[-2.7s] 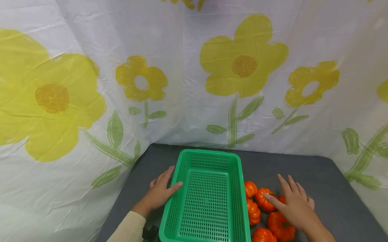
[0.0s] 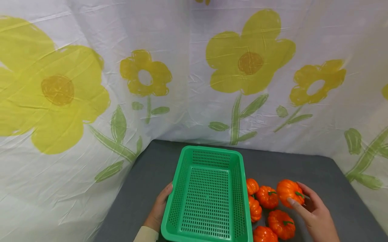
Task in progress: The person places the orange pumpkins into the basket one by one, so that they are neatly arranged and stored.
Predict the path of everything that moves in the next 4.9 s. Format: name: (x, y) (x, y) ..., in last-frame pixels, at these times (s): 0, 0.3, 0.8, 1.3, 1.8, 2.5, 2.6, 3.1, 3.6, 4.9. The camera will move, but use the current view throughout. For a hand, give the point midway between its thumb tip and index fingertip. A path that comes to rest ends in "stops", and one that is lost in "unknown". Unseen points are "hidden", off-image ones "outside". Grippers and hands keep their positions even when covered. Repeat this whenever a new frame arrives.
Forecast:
small orange pumpkin: (290, 193) (281, 190) (258, 188) (249, 185) (241, 178) (231, 174) (230, 174) (221, 168) (208, 169) (196, 173)
right hand: (288, 189) (279, 186) (256, 184) (245, 180) (238, 173) (227, 170) (226, 169) (217, 164) (204, 164) (193, 168)

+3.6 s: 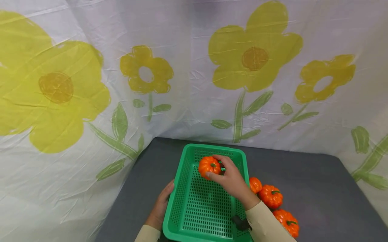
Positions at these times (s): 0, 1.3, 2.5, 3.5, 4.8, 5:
small orange pumpkin: (210, 167) (198, 171) stops
right hand: (206, 163) (195, 167) (195, 160) (205, 150) (233, 154) (240, 155)

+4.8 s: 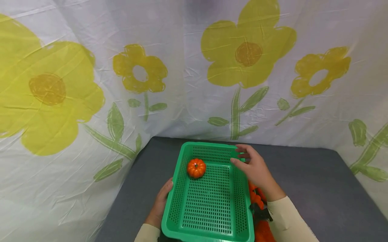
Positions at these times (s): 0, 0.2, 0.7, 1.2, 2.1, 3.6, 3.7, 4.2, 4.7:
small orange pumpkin: (261, 195) (261, 195) (261, 195) (261, 195) (268, 192) (274, 185) (274, 184) (272, 178) (260, 175)
right hand: (230, 151) (237, 152) (253, 161) (259, 171) (259, 185) (267, 177) (268, 176) (267, 170) (255, 169)

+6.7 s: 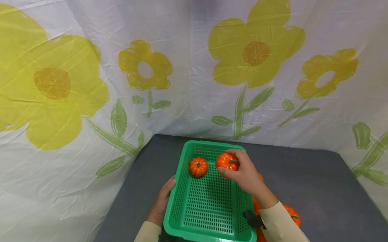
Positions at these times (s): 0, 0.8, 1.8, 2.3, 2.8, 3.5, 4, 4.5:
small orange pumpkin: (227, 165) (219, 161) (219, 167) stops
right hand: (218, 160) (210, 155) (214, 163) (214, 160) (216, 153) (226, 149) (238, 150) (246, 161)

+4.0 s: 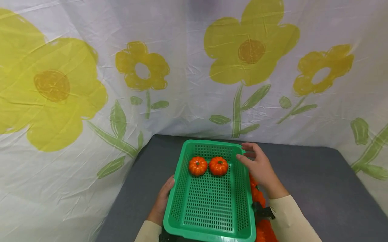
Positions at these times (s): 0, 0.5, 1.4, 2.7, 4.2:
small orange pumpkin: (255, 177) (255, 177) (258, 180) (267, 172) (252, 164)
right hand: (236, 149) (244, 159) (249, 178) (261, 169) (247, 160)

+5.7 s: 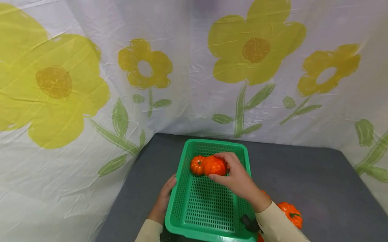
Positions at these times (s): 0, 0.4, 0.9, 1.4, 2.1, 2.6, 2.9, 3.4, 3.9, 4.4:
small orange pumpkin: (215, 167) (207, 170) (197, 176) (196, 180) stops
right hand: (208, 166) (201, 169) (190, 174) (191, 179) (193, 177) (195, 173) (197, 165) (204, 163) (215, 163) (226, 164)

